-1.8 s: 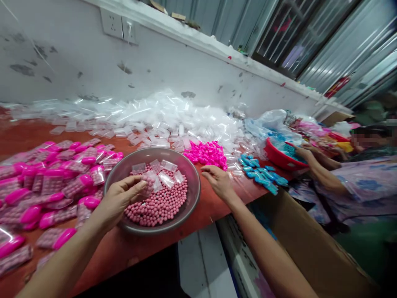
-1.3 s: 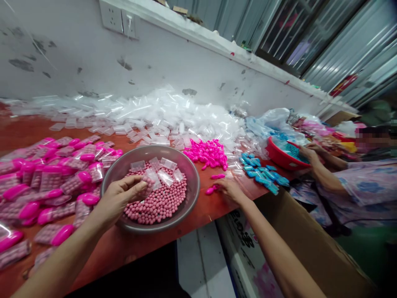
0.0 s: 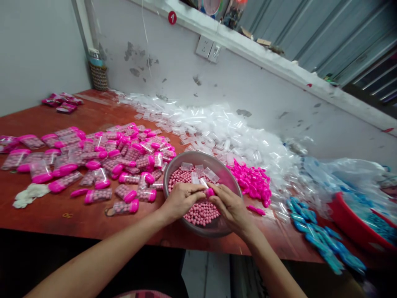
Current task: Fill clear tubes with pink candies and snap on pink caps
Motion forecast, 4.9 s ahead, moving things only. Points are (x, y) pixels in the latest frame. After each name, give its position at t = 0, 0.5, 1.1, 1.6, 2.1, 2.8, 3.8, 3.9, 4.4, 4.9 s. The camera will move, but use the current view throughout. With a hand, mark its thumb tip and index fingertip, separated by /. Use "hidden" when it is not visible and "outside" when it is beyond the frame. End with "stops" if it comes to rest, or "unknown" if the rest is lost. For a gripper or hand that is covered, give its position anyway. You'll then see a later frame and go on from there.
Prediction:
clear plastic tube: (203, 190) (207, 196) (189, 153) hidden hidden hidden hidden hidden hidden hidden
pink cap: (210, 192) (215, 196) (193, 148) hidden hidden hidden hidden hidden hidden hidden
clear plastic tube: hidden hidden hidden hidden hidden (204, 197) (204, 197) (204, 197) (201, 196) (197, 193)
left hand: (207, 194)/(213, 189) (209, 197)/(215, 192) (190, 153)/(190, 141) (186, 174)/(190, 166) (198, 183)/(198, 174) (197, 171)/(197, 175) (204, 165)/(199, 175) (205, 169)/(200, 179) (203, 163)/(202, 161) (190, 177)/(194, 176)
right hand: (213, 199)/(207, 185) (225, 191)/(214, 186) (219, 173)/(211, 169) (197, 184)/(188, 181) (199, 194)/(206, 194) (218, 202)/(221, 208) (218, 194)/(220, 176) (212, 190)/(219, 167) (208, 201)/(204, 195) unknown

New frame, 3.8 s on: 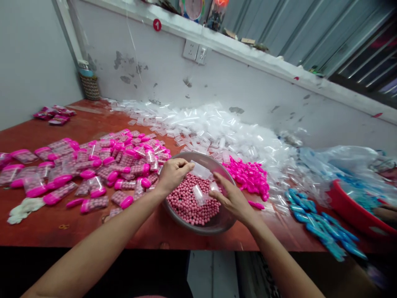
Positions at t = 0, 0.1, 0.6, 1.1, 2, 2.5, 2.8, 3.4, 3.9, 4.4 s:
clear plastic tube: (198, 195) (198, 195) (196, 195) (192, 193) (184, 188) (202, 186) (204, 189) (200, 187) (203, 190) (197, 191)
pink cap: (256, 205) (256, 205) (256, 205) (256, 205) (256, 205) (256, 205) (256, 205) (257, 202) (252, 191) (203, 185)
left hand: (195, 164)/(191, 174) (197, 168)/(193, 178) (195, 163)/(195, 161) (183, 177)/(188, 176) (179, 172)/(183, 166) (200, 189)/(204, 186) (202, 190)/(201, 184) (201, 186)/(200, 182) (204, 191)/(206, 186) (200, 195)/(207, 191)
right hand: (212, 191)/(213, 174) (205, 188)/(211, 165) (203, 199)/(199, 194) unknown

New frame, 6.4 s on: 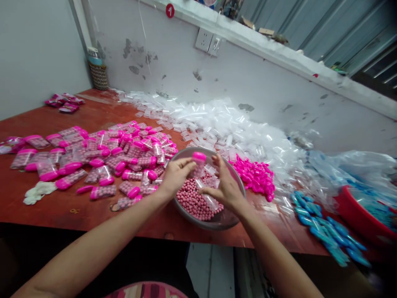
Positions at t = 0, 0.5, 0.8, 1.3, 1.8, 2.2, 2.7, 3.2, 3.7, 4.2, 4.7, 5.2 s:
clear plastic tube: hidden hidden hidden (220, 181) (206, 187) (197, 192) (193, 188) (188, 183) (206, 177) (211, 183) stops
left hand: (195, 161)/(197, 156) (190, 167)/(192, 157) (201, 174)/(197, 176) (201, 168)/(197, 168) (206, 164)/(205, 149) (194, 166)/(198, 166) (192, 165)/(197, 165) (187, 161)/(191, 157) (207, 179)/(210, 178) (211, 184)/(211, 182) (209, 180)/(209, 178) (212, 184)/(211, 183)
right hand: (203, 185)/(214, 157) (200, 190)/(205, 184) (202, 186)/(197, 173) (224, 186)/(221, 173) (203, 191)/(202, 190) (198, 196)/(196, 190) (190, 186)/(188, 187) (187, 192)/(183, 183) (213, 183)/(209, 171) (217, 188)/(215, 185) (223, 184)/(220, 182) (215, 189)/(211, 183)

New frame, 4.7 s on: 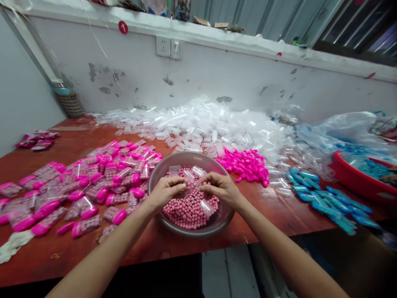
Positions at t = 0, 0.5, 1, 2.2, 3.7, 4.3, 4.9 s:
clear plastic tube: (192, 185) (190, 188) (194, 193) (188, 185) (183, 182) (182, 188) (178, 188)
pink cap: hidden hidden hidden hidden (243, 180) (189, 185) (185, 179)
left hand: (188, 187)/(190, 183) (191, 190)/(193, 188) (193, 196)/(195, 192) (189, 189)/(189, 181) (186, 185)/(189, 183) (185, 193)/(191, 190) (182, 185)/(189, 179)
right hand: (203, 187)/(202, 185) (196, 195)/(192, 188) (197, 203)/(194, 195) unknown

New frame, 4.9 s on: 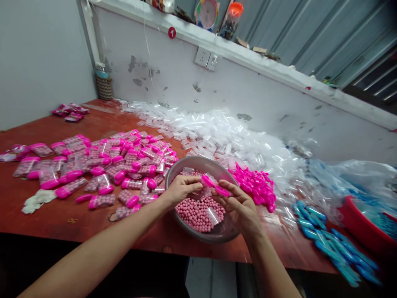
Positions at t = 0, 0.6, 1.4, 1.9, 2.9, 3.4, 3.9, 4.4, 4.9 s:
pink cap: (208, 181) (206, 195) hidden hidden hidden hidden hidden hidden hidden
clear plastic tube: (212, 216) (212, 216) (214, 215) (206, 195) (205, 192) (200, 187) (199, 186) (199, 187) (203, 187)
left hand: (206, 186)/(210, 183) (205, 197)/(210, 198) (193, 184)/(197, 176) (192, 185)/(197, 181) (207, 190)/(205, 191) (207, 195)/(205, 187) (203, 195)/(204, 188) (201, 194)/(204, 188) (201, 194)/(206, 186)
right hand: (227, 195)/(222, 181) (210, 196)/(206, 188) (215, 212)/(209, 212) (209, 193)/(207, 190) (212, 194)/(208, 195) (204, 218)/(203, 222) (202, 227)/(199, 231) (204, 233)/(198, 234) (213, 183)/(209, 179)

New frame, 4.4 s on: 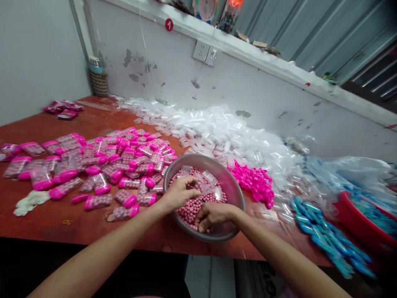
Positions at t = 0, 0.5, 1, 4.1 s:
clear plastic tube: (198, 186) (203, 186) (203, 187) (208, 194)
left hand: (200, 193)/(203, 188) (201, 194)/(206, 186) (203, 193)/(206, 183) (206, 198)/(210, 197)
right hand: (203, 233)/(197, 233) (213, 183)/(209, 178) (212, 185)/(206, 181) (255, 212)/(253, 195)

